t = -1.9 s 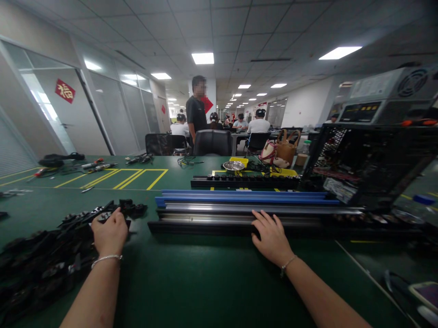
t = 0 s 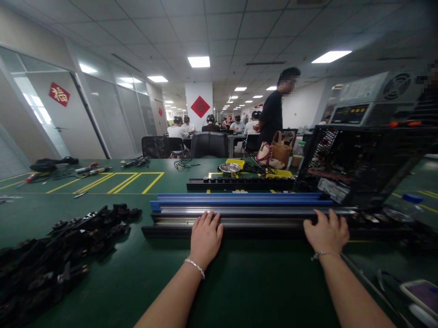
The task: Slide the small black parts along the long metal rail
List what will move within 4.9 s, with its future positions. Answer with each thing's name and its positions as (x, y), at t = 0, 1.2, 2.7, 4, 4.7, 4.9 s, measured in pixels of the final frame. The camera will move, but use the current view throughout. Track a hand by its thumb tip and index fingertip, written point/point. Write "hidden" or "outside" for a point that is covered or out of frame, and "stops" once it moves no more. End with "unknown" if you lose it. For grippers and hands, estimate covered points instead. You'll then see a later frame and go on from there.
small black plastic part: hidden (315, 220) (308, 220) (297, 220) (288, 220) (286, 221)
right hand: (310, 219)/(314, 211) (313, 221)/(312, 214) (304, 218)/(303, 212) (292, 218)/(291, 213) (282, 219)/(281, 213) (281, 218)/(279, 214)

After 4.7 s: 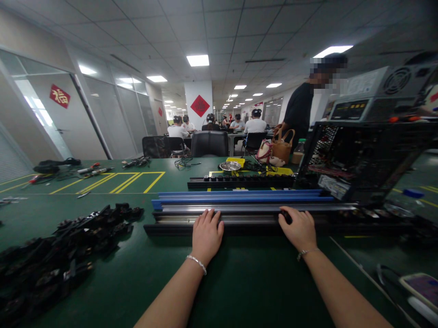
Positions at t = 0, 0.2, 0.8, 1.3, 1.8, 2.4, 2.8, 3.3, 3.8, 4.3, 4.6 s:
small black plastic part: (287, 217) (285, 217) (279, 218) (276, 218) (275, 218) (272, 218) (267, 218) (264, 218) (259, 217) (256, 217) (253, 217)
right hand: (281, 215)/(280, 210) (280, 215)/(278, 210) (274, 216)/(271, 210) (272, 217)/(269, 210) (271, 217)/(269, 210) (269, 218)/(265, 209) (265, 220)/(261, 210) (263, 222)/(257, 211) (261, 223)/(254, 213) stops

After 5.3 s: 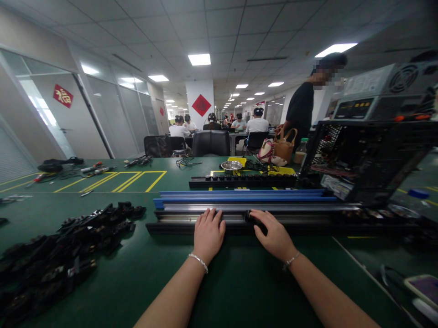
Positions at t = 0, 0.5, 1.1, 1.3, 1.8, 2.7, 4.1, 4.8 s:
small black plastic part: (250, 216) (248, 217) (247, 216) (245, 216) (242, 216) (240, 216) (235, 217) (232, 217)
right hand: (257, 226)/(250, 215) (255, 229)/(247, 216) (255, 227)/(251, 215) (254, 228)/(250, 220) (253, 230)/(246, 221) (253, 231)/(245, 221) (248, 236)/(241, 222) (247, 238)/(238, 221)

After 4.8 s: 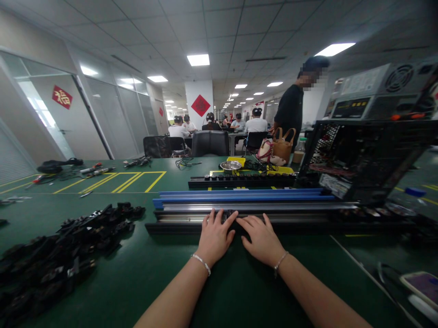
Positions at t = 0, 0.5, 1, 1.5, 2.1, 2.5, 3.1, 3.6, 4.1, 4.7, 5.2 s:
small black plastic part: (230, 216) (228, 215) (220, 215) (216, 215) (210, 215) (206, 215) (204, 215) (203, 216) (202, 215) (198, 215) (195, 215)
left hand: (233, 231)/(237, 212) (235, 232)/(236, 215) (230, 231)/(227, 215) (233, 227)/(223, 213) unknown
right hand: (245, 237)/(236, 221) (248, 233)/(239, 220) (251, 231)/(247, 223) stops

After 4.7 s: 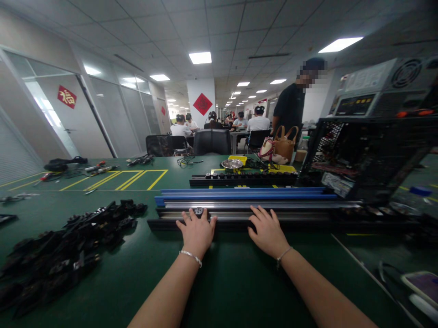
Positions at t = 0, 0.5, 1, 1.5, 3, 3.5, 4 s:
small black plastic part: (198, 212) (196, 212) (193, 212) (192, 212) (183, 212) (181, 212) (179, 212)
left hand: (216, 217)/(204, 209) (212, 216)/(202, 209) (208, 217)/(200, 209) (206, 217)/(200, 207) (195, 213)/(191, 206) unknown

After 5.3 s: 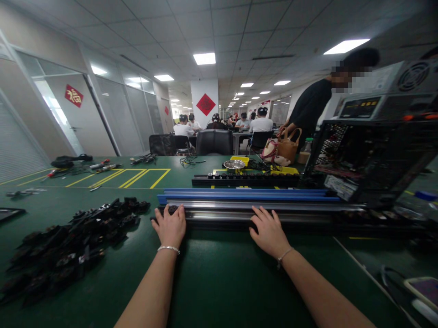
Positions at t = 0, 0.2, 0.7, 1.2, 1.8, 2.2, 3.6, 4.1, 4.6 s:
small black plastic part: (172, 210) (169, 209) (168, 210) (164, 209) (163, 209) (160, 210) (149, 209) (138, 212) (127, 215)
left hand: (182, 209)/(180, 206) (179, 209)/(177, 206) (177, 208)/(175, 207) (174, 207)/(172, 206) (172, 209)/(172, 206) (168, 208)/(169, 205) (157, 208)/(161, 206) unknown

